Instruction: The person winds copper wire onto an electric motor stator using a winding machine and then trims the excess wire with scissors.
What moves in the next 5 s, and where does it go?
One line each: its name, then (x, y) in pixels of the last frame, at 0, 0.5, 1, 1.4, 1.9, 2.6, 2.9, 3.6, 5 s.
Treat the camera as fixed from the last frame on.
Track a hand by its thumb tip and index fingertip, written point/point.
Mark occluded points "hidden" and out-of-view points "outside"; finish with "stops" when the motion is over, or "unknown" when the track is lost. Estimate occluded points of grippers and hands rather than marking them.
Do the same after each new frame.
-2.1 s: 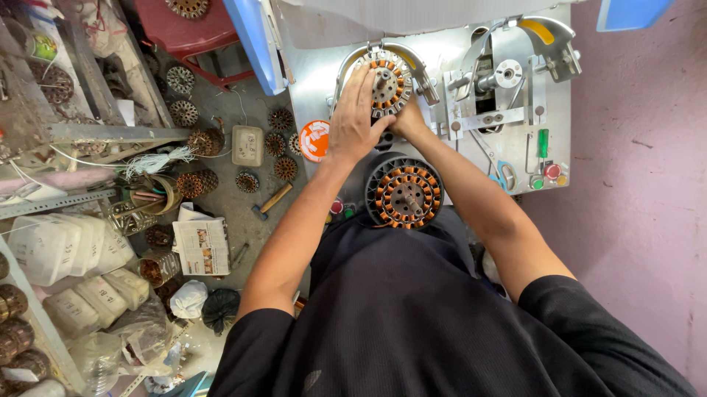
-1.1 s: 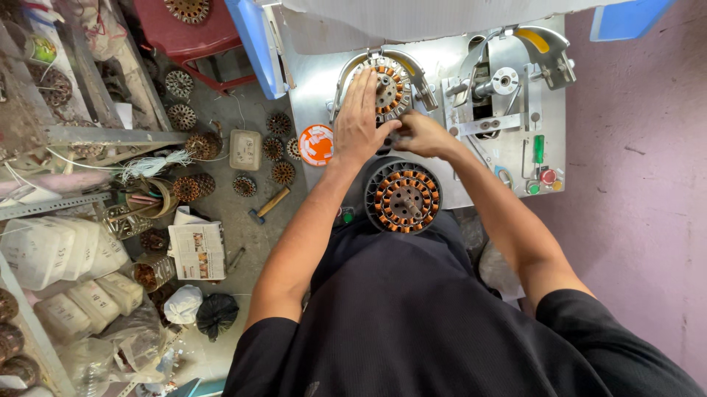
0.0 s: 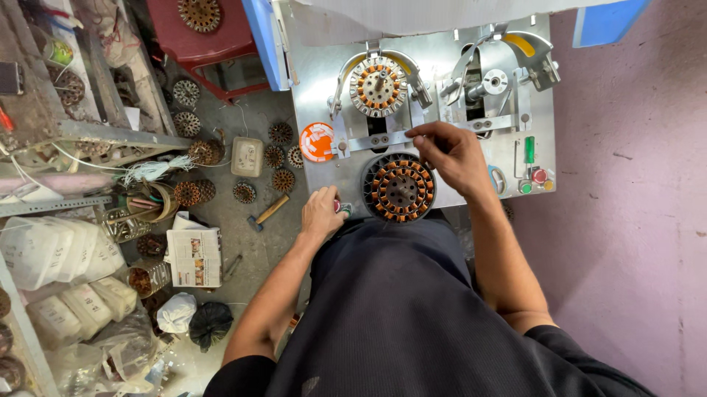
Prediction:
left hand: (347, 214)/(336, 200) (339, 204)/(333, 198) (352, 158)/(351, 158) (387, 136)/(390, 136) (391, 168)/(394, 167) (372, 166)/(372, 164) (372, 163)/(371, 162) (349, 170)/(350, 165) (340, 172)/(340, 168)
right hand: (415, 139)/(410, 134) (408, 166)/(403, 162) (406, 179)/(403, 172) (397, 172)/(399, 162) (390, 67)/(390, 69) (350, 74)/(351, 78) (399, 75)/(396, 75) (384, 68)/(385, 73) (376, 60)/(376, 62)

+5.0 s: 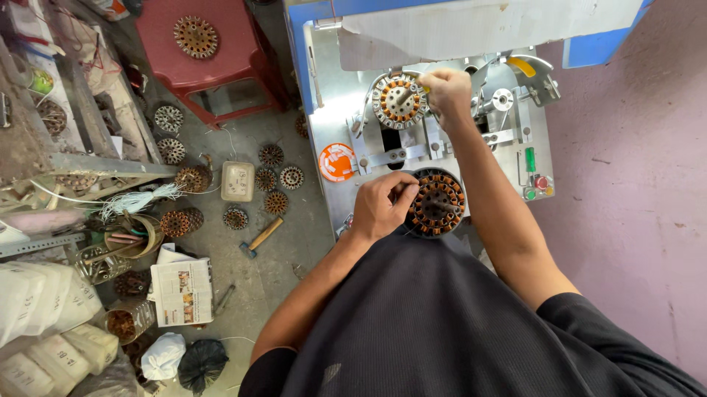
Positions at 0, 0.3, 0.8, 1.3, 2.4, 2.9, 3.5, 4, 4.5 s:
small metal Allen key: hidden hidden hidden (478, 155) (426, 143) (425, 139) hidden hidden hidden
left hand: (417, 186)/(414, 182) (412, 185)/(410, 184) (424, 181)/(422, 180) (406, 158)/(404, 159) (420, 129)/(422, 129) (404, 122)/(400, 118) (400, 122)/(396, 121) (403, 121)/(398, 121) (397, 122)/(396, 124)
right hand: (421, 81)/(419, 83) (417, 93)/(414, 99) (408, 93)/(410, 93) (472, 154)/(477, 151) (427, 148)/(429, 149) (423, 151)/(427, 142) (424, 148)/(424, 142) (425, 153)/(427, 147) (420, 157)/(422, 152)

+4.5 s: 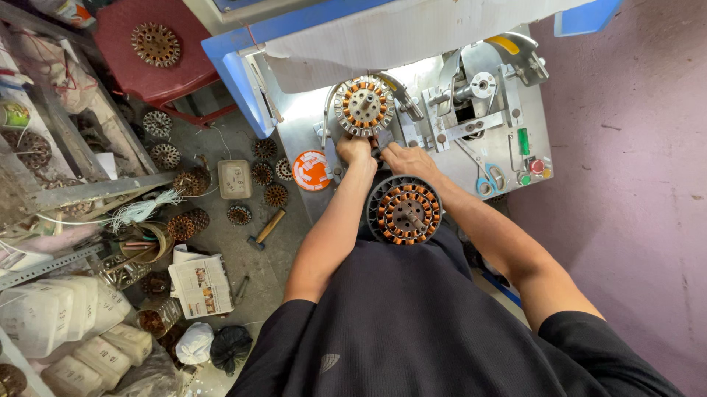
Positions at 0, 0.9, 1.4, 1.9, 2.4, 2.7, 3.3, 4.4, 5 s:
copper-wound stator with dark core and shaft: (408, 213) (408, 213) (397, 198) (400, 198) (403, 200) (402, 197) (404, 200) (415, 194) (413, 201)
thin copper wire strand: hidden hidden hidden hidden hidden (431, 216) (422, 207) hidden (441, 317)
left hand: (363, 123)/(362, 125) (368, 175)/(363, 164) (407, 220)/(404, 205) (400, 223)/(411, 196) (387, 217)/(400, 196) (395, 218)/(404, 192) (409, 219)/(419, 192) (423, 195)/(419, 189) (384, 212)/(383, 206)
right hand: (387, 161)/(388, 156) (446, 183)/(443, 183) (441, 183)/(445, 176) (417, 225)/(430, 199) (419, 222)/(416, 222) (434, 217)/(448, 214) (428, 205)/(430, 202) (516, 279)/(504, 260) (421, 245)/(419, 175)

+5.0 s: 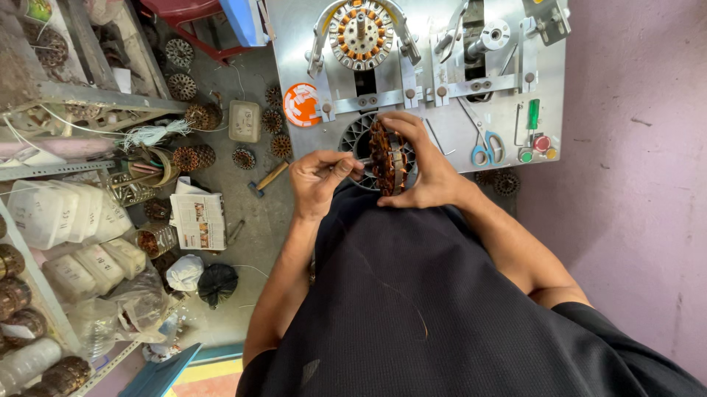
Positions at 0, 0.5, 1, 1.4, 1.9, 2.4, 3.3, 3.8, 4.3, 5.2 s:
copper-wound stator with dark core and shaft: (388, 160) (382, 151) (369, 145) (370, 150) (374, 151) (366, 147) (367, 133) (371, 130) (373, 141) (390, 132)
left hand: (349, 163)/(350, 156) (222, 139)/(182, 140) (364, 159)/(360, 126) (359, 158)/(363, 126) (324, 145)/(324, 146) (259, 164)/(258, 163) (316, 146)/(335, 123) (333, 131)/(350, 112) (333, 137)/(351, 123) (382, 146)/(379, 139)
right hand: (382, 205)/(386, 120) (373, 188)/(382, 117) (364, 191)/(387, 109) (371, 175)/(391, 117) (362, 184)/(388, 127) (361, 175)/(375, 126) (358, 176)/(347, 172) (391, 154)/(396, 151) (401, 146)/(397, 142) (416, 151)/(422, 145)

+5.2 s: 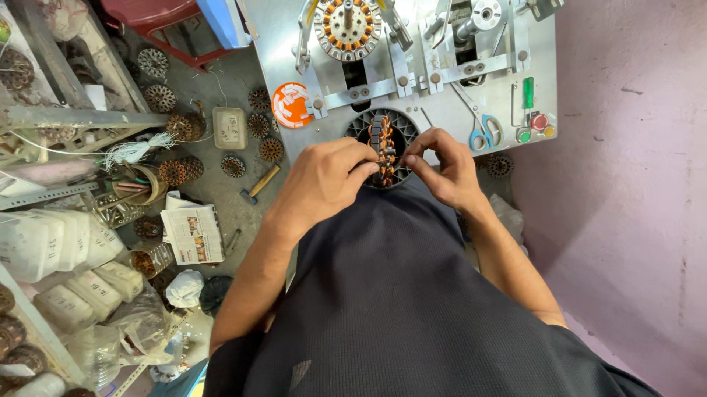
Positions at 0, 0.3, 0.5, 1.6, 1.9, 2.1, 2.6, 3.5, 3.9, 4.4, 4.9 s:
left hand: (375, 165)/(371, 157) (365, 147)/(360, 144) (379, 152)/(374, 151) (370, 133)/(365, 129) (359, 146)/(357, 142) (365, 155)/(363, 151) (363, 165)/(377, 157) (382, 160)/(379, 159) (383, 161)/(380, 155) (378, 163)/(378, 159) (380, 166)/(380, 160)
right hand: (408, 161)/(413, 154) (423, 149)/(416, 142) (430, 142)/(418, 129) (417, 145)/(419, 137) (422, 140)/(432, 136) (422, 139)/(434, 135) (428, 142)/(433, 137) (437, 158)/(443, 152) (396, 162)/(386, 150) (397, 171)/(396, 164) (400, 161)/(403, 156)

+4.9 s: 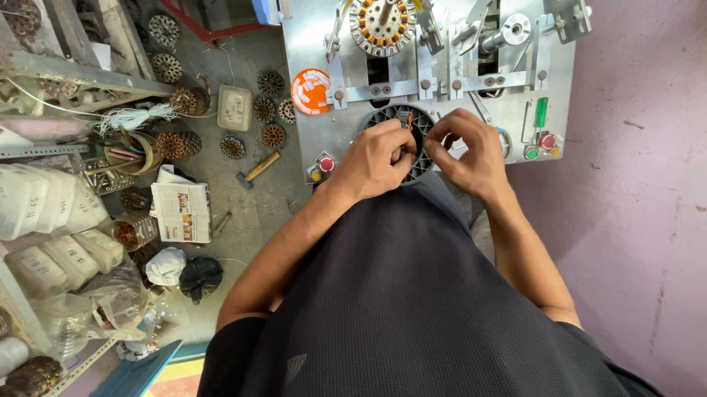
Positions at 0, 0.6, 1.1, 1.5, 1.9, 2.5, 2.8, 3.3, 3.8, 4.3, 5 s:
copper-wound stator with dark core and shaft: (403, 141) (406, 143) (408, 144) (407, 144) (406, 145) (406, 145) (404, 146) (411, 154) (409, 150) (405, 147) (403, 143)
left hand: (409, 157)/(410, 151) (409, 155)/(412, 151) (411, 154)/(413, 150) (411, 157)/(413, 151) (411, 157)/(413, 153) (412, 158)/(413, 153) (413, 159)/(410, 152) (426, 137)/(422, 130) (415, 153)/(413, 138) (379, 148)/(373, 148) (373, 137)/(371, 133)
right hand: (429, 154)/(432, 150) (429, 158)/(432, 152) (426, 161)/(427, 157) (426, 160)/(430, 155) (433, 157)/(435, 153) (434, 156)/(437, 149) (444, 154)/(447, 150) (427, 172)/(428, 164) (424, 153)/(419, 141) (414, 156)/(419, 143) (395, 184)/(431, 129)

